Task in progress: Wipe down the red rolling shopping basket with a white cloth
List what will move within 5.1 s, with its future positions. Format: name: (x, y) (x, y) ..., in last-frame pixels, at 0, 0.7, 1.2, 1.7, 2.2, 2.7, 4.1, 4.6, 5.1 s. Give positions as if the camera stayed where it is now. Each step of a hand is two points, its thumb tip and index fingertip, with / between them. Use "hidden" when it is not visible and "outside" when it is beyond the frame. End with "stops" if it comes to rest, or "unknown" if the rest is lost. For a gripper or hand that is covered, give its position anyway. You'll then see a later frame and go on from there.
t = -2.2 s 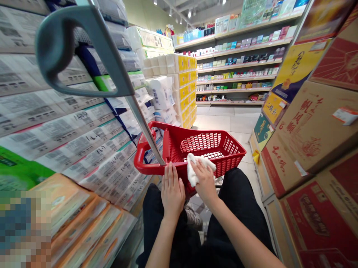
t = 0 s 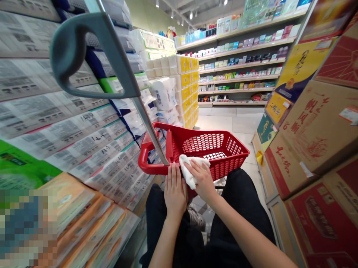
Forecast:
white cloth: (192, 167) (201, 166) (205, 165) (197, 166) (210, 166) (190, 168) (205, 166) (213, 164) (210, 166)
right hand: (194, 177)/(183, 163) (201, 176)/(192, 160) (208, 175)/(198, 161) (196, 177)/(189, 161) (212, 177)/(202, 162) (191, 179)/(182, 163) (207, 176)/(198, 162) (212, 176)/(204, 160) (212, 175)/(203, 161)

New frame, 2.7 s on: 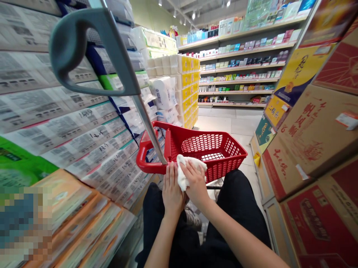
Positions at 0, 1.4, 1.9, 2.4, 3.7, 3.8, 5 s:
white cloth: (189, 167) (203, 166) (211, 164) (208, 166) (219, 164) (208, 166) (218, 164)
right hand: (189, 179)/(181, 163) (205, 176)/(196, 162) (210, 177)/(202, 160) (209, 176)/(201, 161) (218, 174)/(211, 159) (206, 177)/(199, 159) (218, 172)/(211, 158)

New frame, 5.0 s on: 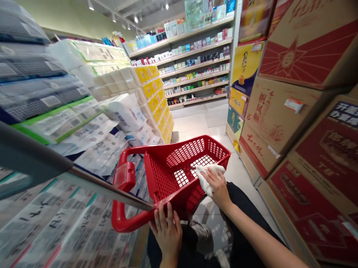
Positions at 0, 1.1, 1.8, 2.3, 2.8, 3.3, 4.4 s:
white cloth: (209, 176) (193, 185) (216, 167) (195, 181) (215, 167) (204, 174) (218, 165)
red rolling shopping basket: (179, 176) (174, 182) (169, 181) stops
left hand: (172, 213)/(168, 204) (161, 204)/(152, 194) (185, 197)/(184, 181) (185, 198)/(183, 181) (189, 192)/(184, 178) stops
right hand: (212, 185)/(200, 172) (194, 193)/(181, 183) (222, 173)/(211, 163) (198, 191)/(186, 181) (218, 175)/(209, 163) (208, 183)/(197, 173) (222, 169)/(213, 161)

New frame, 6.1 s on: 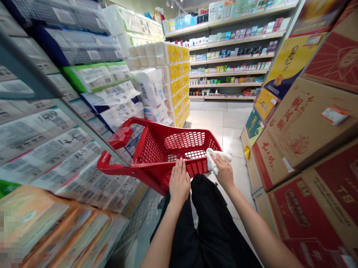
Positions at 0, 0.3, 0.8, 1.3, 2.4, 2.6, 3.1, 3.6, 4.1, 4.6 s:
white cloth: (216, 159) (220, 159) (203, 161) (214, 160) (195, 163) (205, 161) (214, 160) (211, 160) stops
right hand: (216, 166)/(211, 155) (218, 165)/(215, 153) (203, 169)/(194, 159) (210, 166)/(205, 154) (190, 170)/(185, 160) (205, 169)/(197, 159) (212, 168)/(206, 156) (212, 168)/(205, 158) (206, 170)/(200, 158) (211, 168)/(203, 156)

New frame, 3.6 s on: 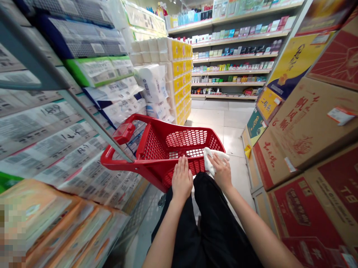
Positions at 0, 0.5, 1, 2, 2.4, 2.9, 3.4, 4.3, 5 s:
white cloth: (214, 159) (211, 159) (213, 158) (212, 158) (221, 157) (201, 160) (222, 157) (224, 158) (202, 160)
right hand: (214, 166)/(208, 156) (209, 168)/(202, 156) (213, 166)/(206, 154) (212, 165)/(205, 155) (220, 161)/(217, 151) (200, 167)/(193, 157) (224, 162)/(221, 152) (227, 163)/(222, 153) (201, 168)/(194, 157)

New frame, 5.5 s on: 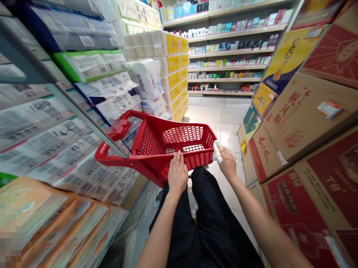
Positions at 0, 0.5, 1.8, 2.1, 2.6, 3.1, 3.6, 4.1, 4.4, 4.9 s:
white cloth: (218, 152) (194, 156) (204, 154) (217, 152) (192, 156) (217, 152) (193, 156) (215, 152) (218, 152) (194, 156)
right hand: (221, 157)/(217, 147) (190, 163)/(184, 152) (205, 161)/(198, 151) (219, 157)/(214, 148) (188, 164)/(183, 153) (218, 159)/(213, 148) (190, 163)/(185, 152) (215, 160)/(209, 149) (218, 158)/(215, 148) (192, 164)/(186, 153)

